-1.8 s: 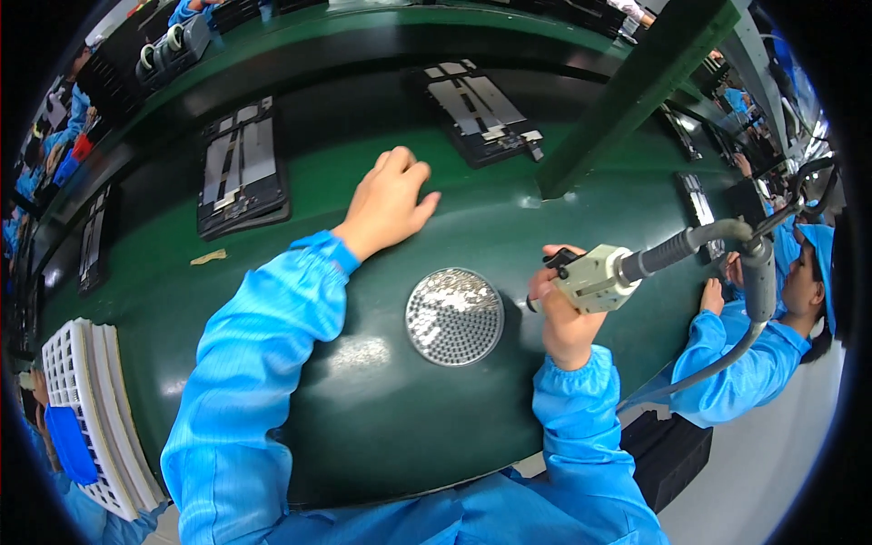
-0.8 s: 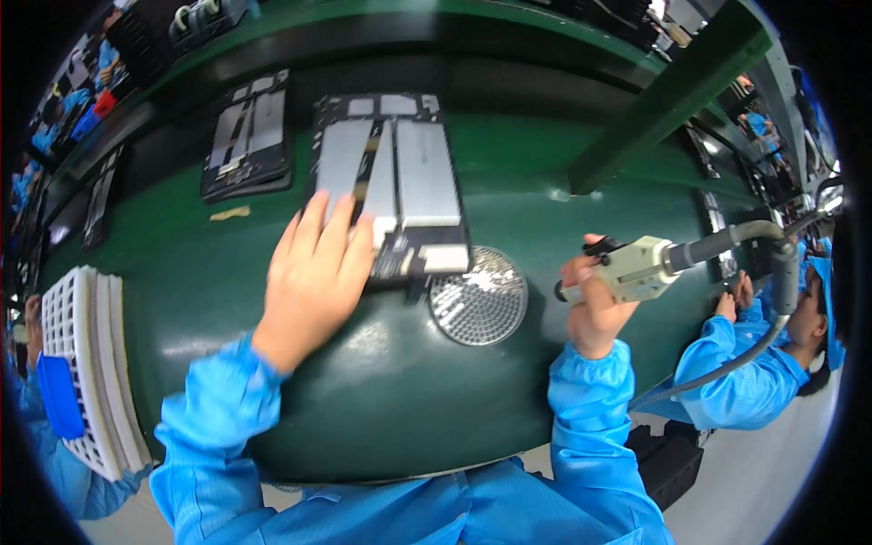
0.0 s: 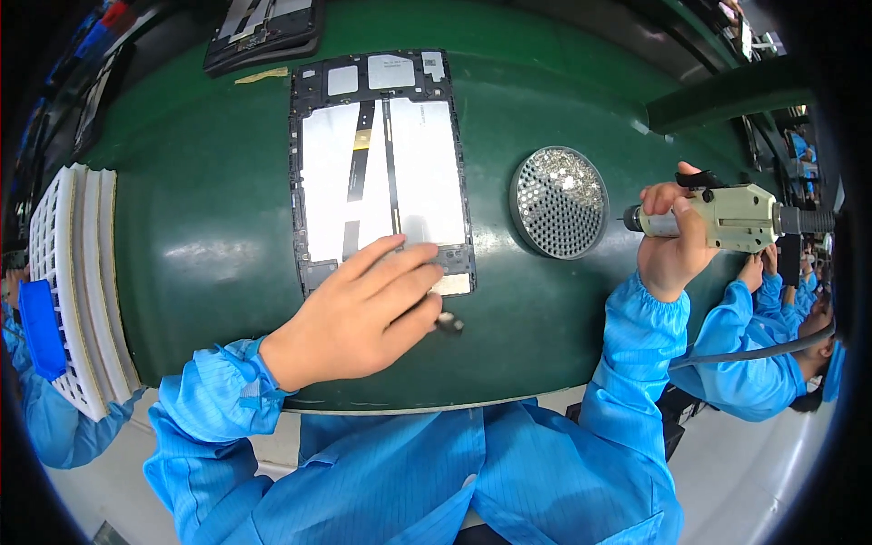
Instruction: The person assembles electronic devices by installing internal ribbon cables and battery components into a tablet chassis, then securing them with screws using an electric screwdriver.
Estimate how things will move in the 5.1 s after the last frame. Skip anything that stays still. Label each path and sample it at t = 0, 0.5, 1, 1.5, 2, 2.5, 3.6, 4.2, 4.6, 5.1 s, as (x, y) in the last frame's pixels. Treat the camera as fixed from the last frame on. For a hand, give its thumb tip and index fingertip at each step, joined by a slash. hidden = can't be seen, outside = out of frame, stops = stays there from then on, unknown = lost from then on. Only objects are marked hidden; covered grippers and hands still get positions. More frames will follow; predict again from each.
black tablet chassis with silver plate: (381, 174) (393, 167) (391, 171) (400, 151) (419, 139) (417, 146) (396, 157) (406, 142) stops
beige electric screwdriver: (728, 218) (731, 220) (729, 221) (746, 259) (704, 260) (696, 259) (636, 258) (679, 197) (675, 190) (703, 220)
left hand: (418, 314)/(437, 298) (433, 301)/(448, 281) (435, 303)/(448, 291) (422, 312)/(451, 287) (471, 297)/(496, 272) (473, 292)/(493, 272) (473, 295)/(485, 275) (477, 290)/(495, 270) (482, 286)/(496, 270) (456, 296)/(467, 273)
right hand: (681, 203)/(682, 162) (687, 204)/(685, 163) (686, 202)/(684, 163) (710, 250)/(715, 184) (638, 267)/(659, 211) (634, 275)/(654, 213) (584, 285)/(598, 223) (627, 207)/(645, 144) (614, 197)/(633, 144) (671, 232)/(694, 154)

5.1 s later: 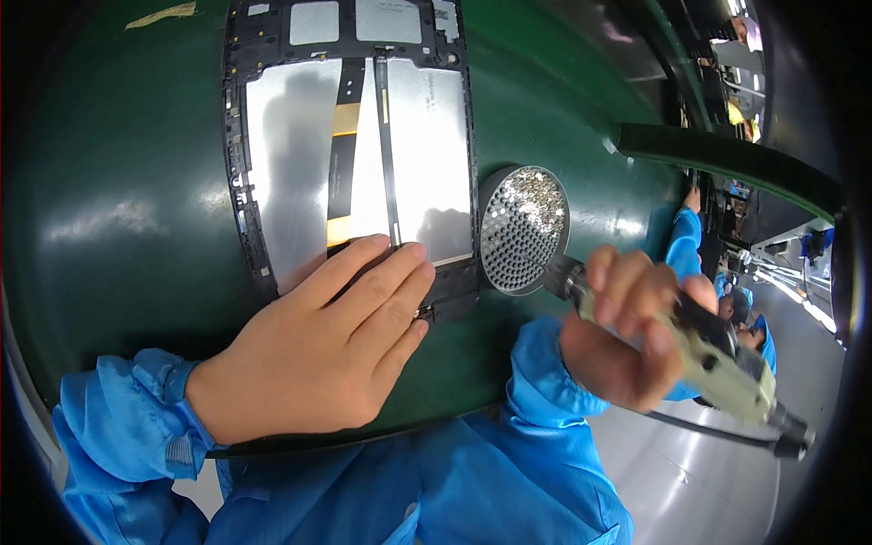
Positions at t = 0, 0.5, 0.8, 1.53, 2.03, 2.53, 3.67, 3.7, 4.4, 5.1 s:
black tablet chassis with silver plate: (354, 153) (347, 159) (364, 153) (356, 170) (374, 155) (371, 158) hidden hidden hidden hidden
beige electric screwdriver: (702, 352) (635, 439) (637, 422) (696, 357) (695, 349) (690, 343) (677, 287) (677, 286) (670, 271) (665, 291)
left hand: (391, 342)/(406, 317) (400, 341)/(407, 321) (412, 332)/(418, 313) (401, 328)/(408, 315) (402, 332)/(401, 322) (390, 336)/(408, 319) (447, 255)/(564, 180) (447, 270)/(572, 204) (415, 243)/(485, 145) (392, 278)/(347, 278)
right hand: (667, 349)/(716, 276) (522, 420)/(596, 381) (518, 399)/(578, 363) (652, 339)/(693, 288) (645, 327)/(683, 278) (646, 335)/(678, 277) (640, 254)/(658, 232) (640, 253)/(659, 233) (639, 243)/(654, 224) (621, 251)/(648, 232)

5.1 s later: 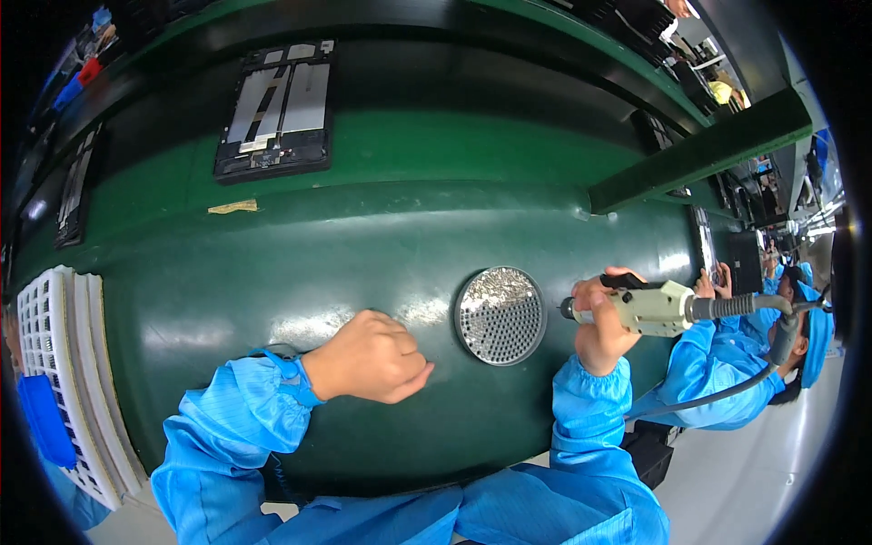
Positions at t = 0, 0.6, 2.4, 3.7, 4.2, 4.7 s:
beige electric screwdriver: (650, 308) (648, 305) (641, 295) (637, 293) stops
left hand: (424, 367)/(391, 370) (427, 356)/(396, 357) (430, 345)/(402, 345) stops

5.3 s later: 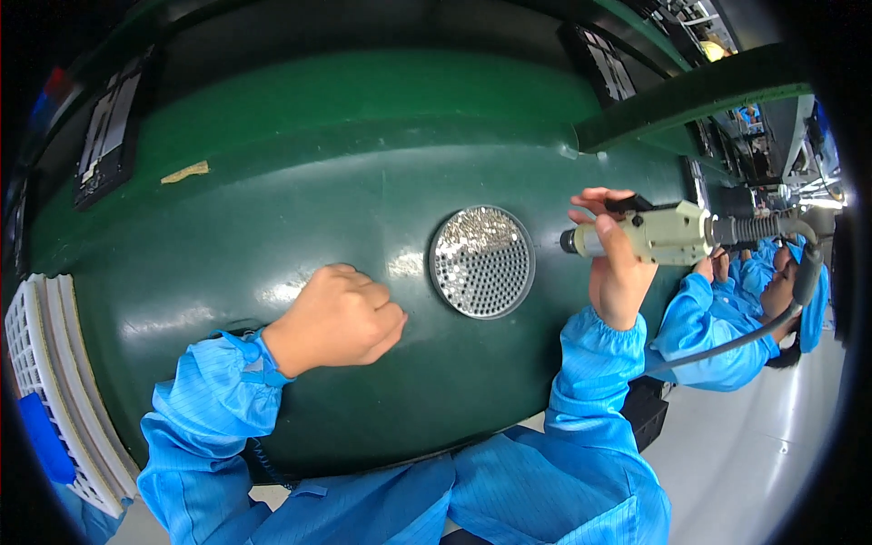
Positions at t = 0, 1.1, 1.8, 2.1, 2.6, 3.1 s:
beige electric screwdriver: (658, 234) (612, 312) (602, 316) (679, 320) (622, 247) (588, 241)
left hand: (397, 319)/(368, 325) (465, 310)/(498, 219) (464, 312)/(498, 227) (465, 310)/(499, 217) (513, 109)/(523, 88) (546, 112)/(575, 82)
right hand: (600, 219)/(612, 191) (545, 313)/(565, 260) (531, 315)/(552, 264) (608, 306)/(638, 250) (582, 240)/(608, 221) (562, 248)/(580, 224)

